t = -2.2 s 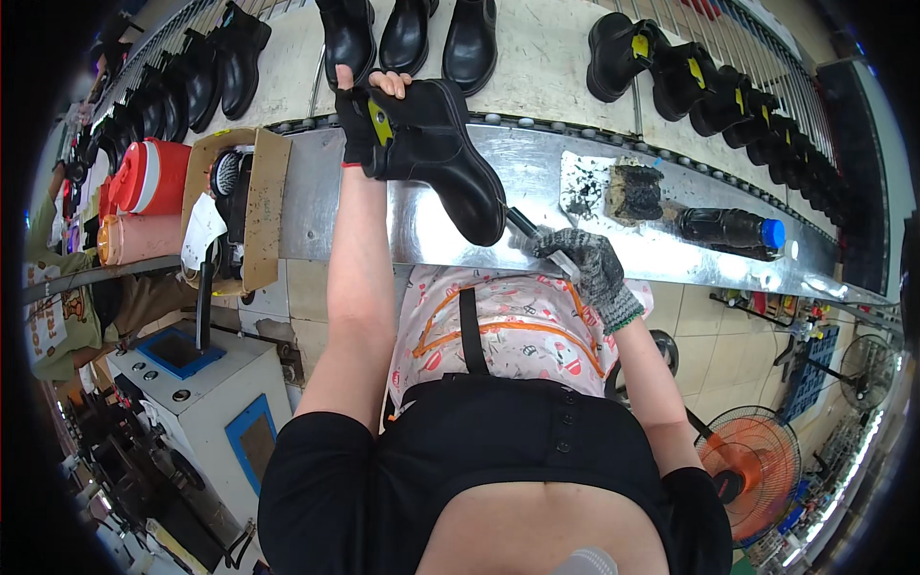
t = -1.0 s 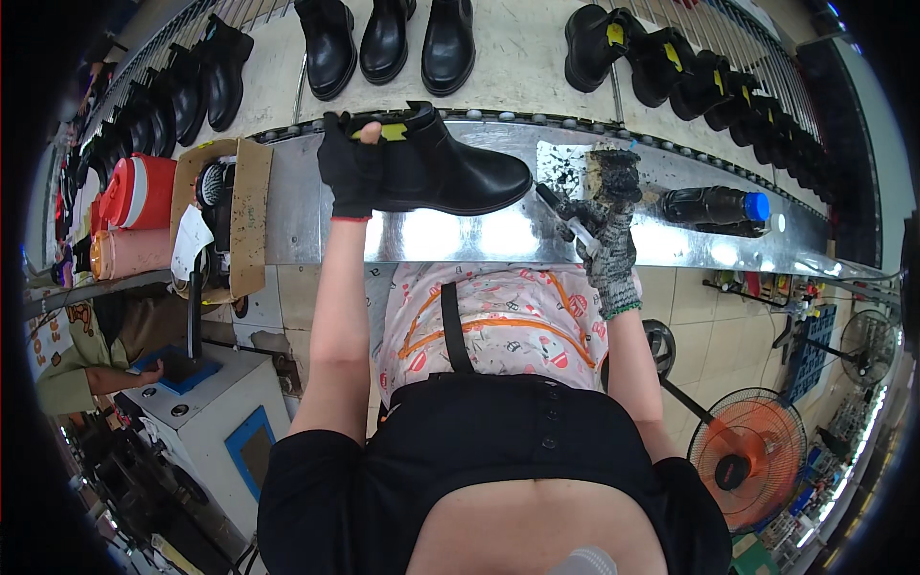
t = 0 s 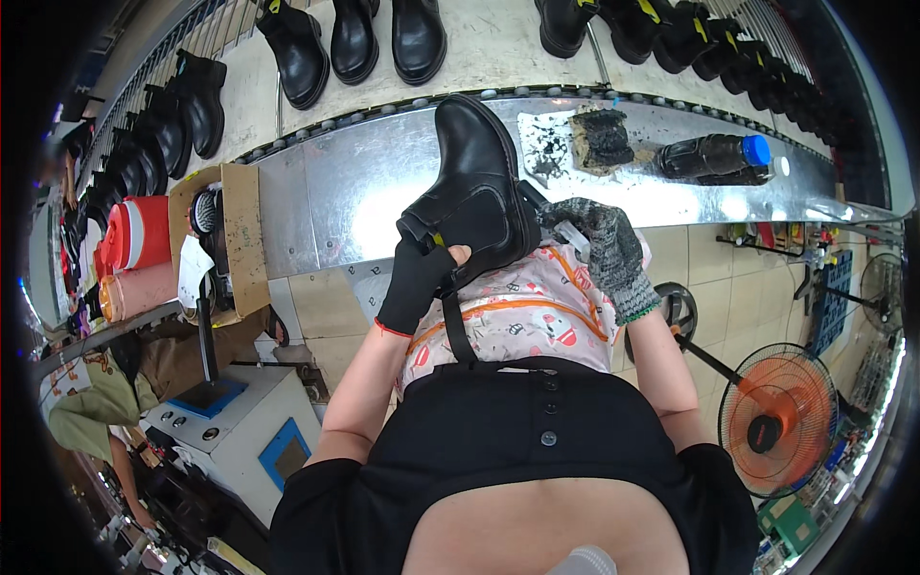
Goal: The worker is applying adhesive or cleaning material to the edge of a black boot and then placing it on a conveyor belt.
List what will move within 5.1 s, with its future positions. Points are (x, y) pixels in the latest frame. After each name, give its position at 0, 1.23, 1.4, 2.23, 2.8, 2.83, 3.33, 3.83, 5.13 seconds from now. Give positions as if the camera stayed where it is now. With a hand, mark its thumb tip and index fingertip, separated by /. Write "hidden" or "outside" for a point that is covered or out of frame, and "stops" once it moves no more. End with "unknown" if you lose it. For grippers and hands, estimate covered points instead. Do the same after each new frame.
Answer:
black ankle boot: (471, 194) (480, 172) (478, 168) outside stops
black ankle boot: (418, 36) (418, 36) (418, 36) (418, 36) (430, 49) (431, 49) (441, 166) (444, 173) (459, 185)
syringe applicator with black liquid: (553, 218) (588, 249) (596, 262) (604, 205) (600, 213) (599, 210) (610, 203) (601, 199) (567, 171)
left hand: (463, 250)/(455, 222) (454, 204)/(470, 195) (448, 199)/(467, 188) (534, 5)/outside (445, 24)/(404, 22) (448, 28)/(406, 25) (453, 166)/(411, 143) (423, 55)/(448, 90) (332, 225)/(433, 190)
right hand: (563, 222)/(551, 215) (626, 300)/(593, 278) (624, 287)/(597, 272) (592, 212)/(594, 197) (590, 218)/(593, 200) (589, 216)/(593, 198) (602, 206)/(604, 191) (600, 215)/(618, 188) (577, 268)/(564, 196)

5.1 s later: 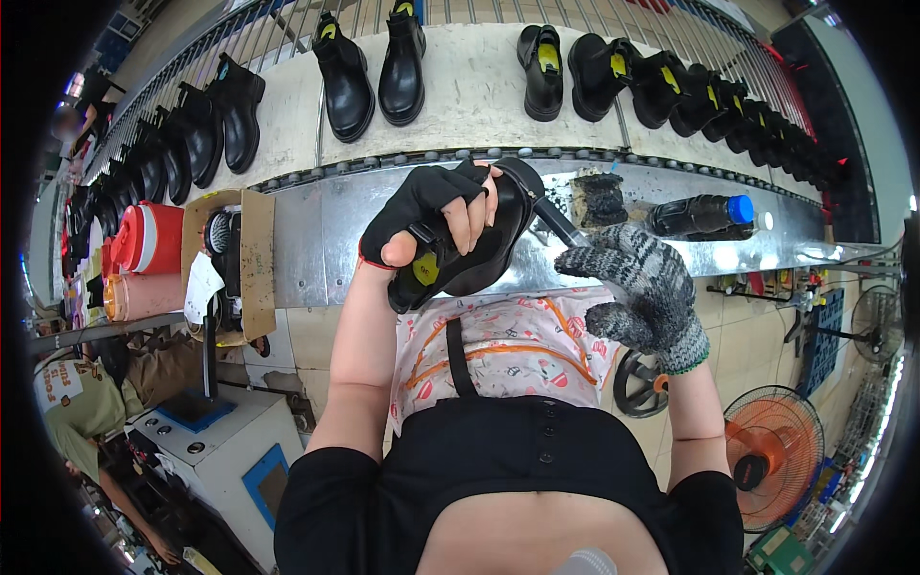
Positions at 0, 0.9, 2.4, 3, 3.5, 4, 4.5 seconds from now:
black ankle boot: (467, 237) (426, 203) (430, 188) (452, 214) (478, 235) (470, 244) (482, 246)
syringe applicator with black liquid: (569, 234) (514, 232) (542, 257) (558, 233) (554, 238) (532, 266) (558, 289)
left hand: (365, 270)/(450, 245) (300, 188)/(387, 186) (367, 133)/(339, 121) (438, 212)/(371, 191) (466, 272)/(420, 248) (453, 312)/(434, 277) (472, 317)/(456, 279)
right hand: (573, 320)/(565, 257) (525, 291)/(515, 252) (584, 235)/(540, 248) (562, 234)/(560, 230) (569, 230)/(545, 237) (547, 281)/(530, 272) (571, 292)/(559, 281)

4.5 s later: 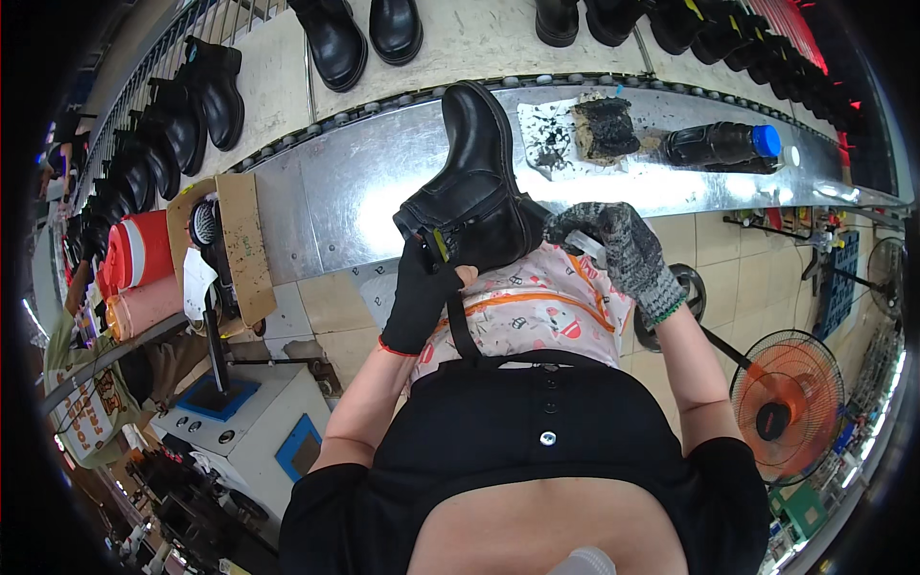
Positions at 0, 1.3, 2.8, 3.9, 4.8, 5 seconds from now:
black ankle boot: (474, 190) (465, 111) outside stops
black ankle boot: (395, 29) (395, 29) (416, 51) (441, 180) (350, 299) (352, 300)
syringe applicator with black liquid: (563, 231) (628, 192) (596, 199) (598, 204) (593, 171) (569, 176)
left hand: (470, 270)/(450, 228) (448, 147)/(451, 113) (397, 91)/(370, 55) (369, 53)/(404, 111) (368, 105)/(422, 185) (367, 113)/(424, 185)
right hand: (578, 235)/(564, 223) (609, 217)/(634, 176) (583, 203)/(597, 172) (602, 221)/(609, 193) (610, 229)/(598, 193) (571, 263)/(563, 201)

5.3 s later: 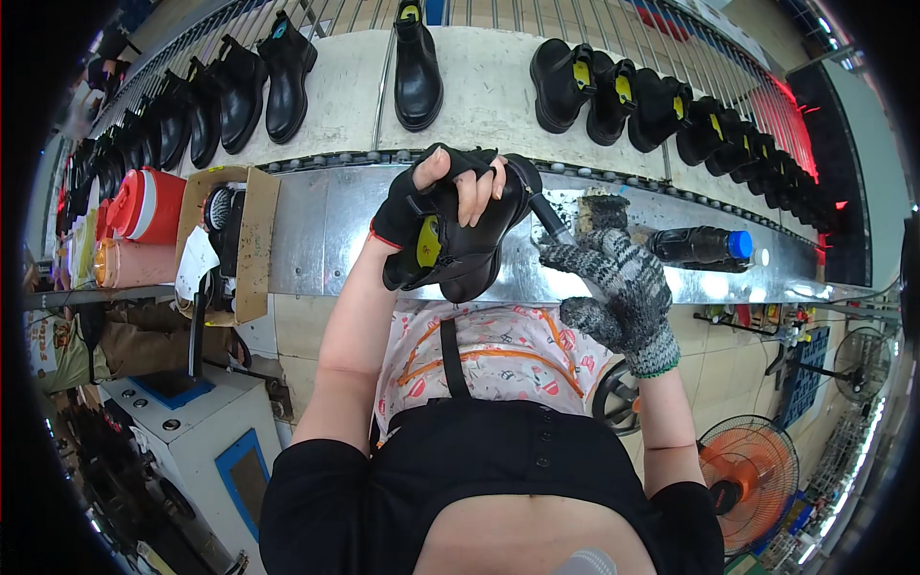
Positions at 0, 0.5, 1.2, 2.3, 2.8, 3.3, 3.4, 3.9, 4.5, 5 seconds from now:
black ankle boot: (463, 227) (458, 220) (421, 204) (436, 194) (439, 192) (446, 212) (450, 220) (474, 252) (493, 266) (499, 262)
syringe applicator with black liquid: (561, 233) (550, 233) (492, 236) (527, 274) (549, 272) (563, 265) (563, 264) (562, 267) (553, 294) (572, 319)
left hand: (442, 150)/(456, 225) (422, 136)/(442, 212) (343, 118)/(377, 175) (356, 99)/(402, 116) (386, 108)/(394, 109) (411, 165)/(368, 157) (417, 184)/(366, 173) (447, 273)/(395, 235) (482, 319)/(471, 280) (496, 309)/(491, 275)
right hand: (553, 310)/(554, 252) (548, 304)/(543, 257) (497, 294)/(483, 259) (532, 277)/(520, 277) (593, 255)/(552, 262) (584, 254)/(565, 263) (574, 257)/(564, 261) (565, 270)/(558, 264) (571, 318)/(558, 307) (596, 343)/(576, 338)

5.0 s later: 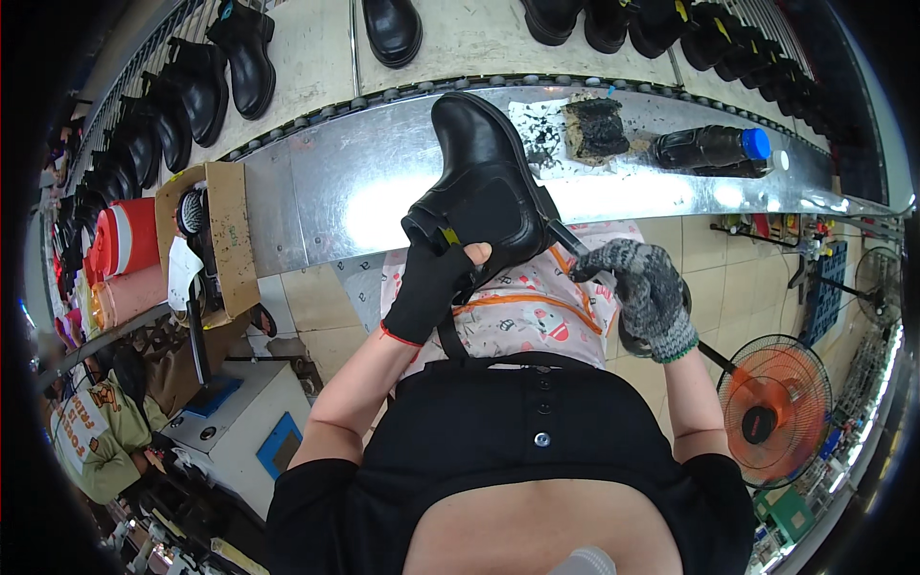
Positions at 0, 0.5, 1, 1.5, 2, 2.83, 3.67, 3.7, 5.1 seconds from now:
black ankle boot: (482, 194) (490, 173) (478, 123) outside outside stops
black ankle boot: (392, 30) (392, 30) (392, 30) (392, 30) outside (390, 137) (405, 144) (406, 141) (438, 165)
syringe applicator with black liquid: (578, 249) (599, 252) (611, 186) (604, 178) (603, 199) (606, 179) (621, 194) (622, 192) (557, 161)
left hand: (487, 249)/(477, 210) (476, 210)/(492, 194) (440, 146)/(460, 136) outside outside (399, 141)/(373, 115) (318, 65)/(389, 100) (299, 78)/(386, 105) (297, 190)/(427, 185)
right hand: (608, 275)/(584, 271) (608, 322)/(596, 285) (596, 221)/(616, 184) (580, 193)/(593, 174) (578, 208)/(590, 192) (588, 189)/(592, 182) (602, 216)/(621, 188) (605, 215)/(619, 190) (566, 261)/(558, 191)

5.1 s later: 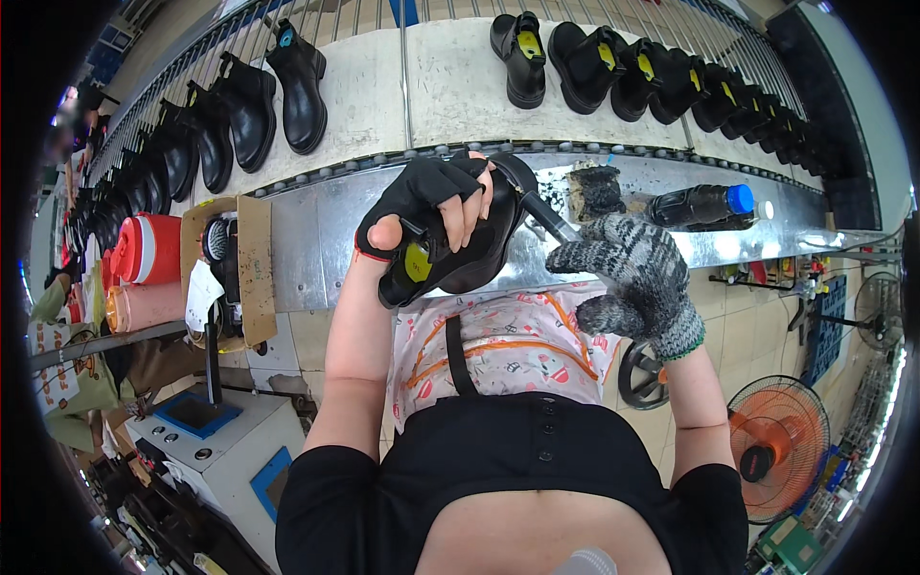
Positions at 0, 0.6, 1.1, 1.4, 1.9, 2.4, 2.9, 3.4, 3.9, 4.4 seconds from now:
black ankle boot: (460, 230) (414, 205) (405, 191) (405, 189) (418, 186) (421, 189) (447, 220) (474, 236) (465, 245) (473, 245)
syringe applicator with black liquid: (559, 229) (505, 228) (501, 244) (505, 253) (520, 255) (547, 242) (554, 229) (551, 236) (528, 266) (557, 298)
left hand: (349, 243)/(450, 246) (286, 176)/(379, 190) (286, 135)/(354, 147) (293, 126)/(354, 136) (308, 123)/(360, 130) (368, 144)/(344, 135) (440, 224)/(377, 207) (464, 277)/(421, 251) (453, 314)/(433, 273) (469, 316)/(454, 277)
right hand: (565, 314)/(559, 255) (515, 287)/(501, 250) (520, 268)/(503, 265) (520, 266)/(505, 267) (530, 254)/(512, 260) (550, 244)/(544, 239) (562, 226)/(552, 227) (562, 231)/(545, 237) (543, 278)/(528, 274) (566, 303)/(554, 298)

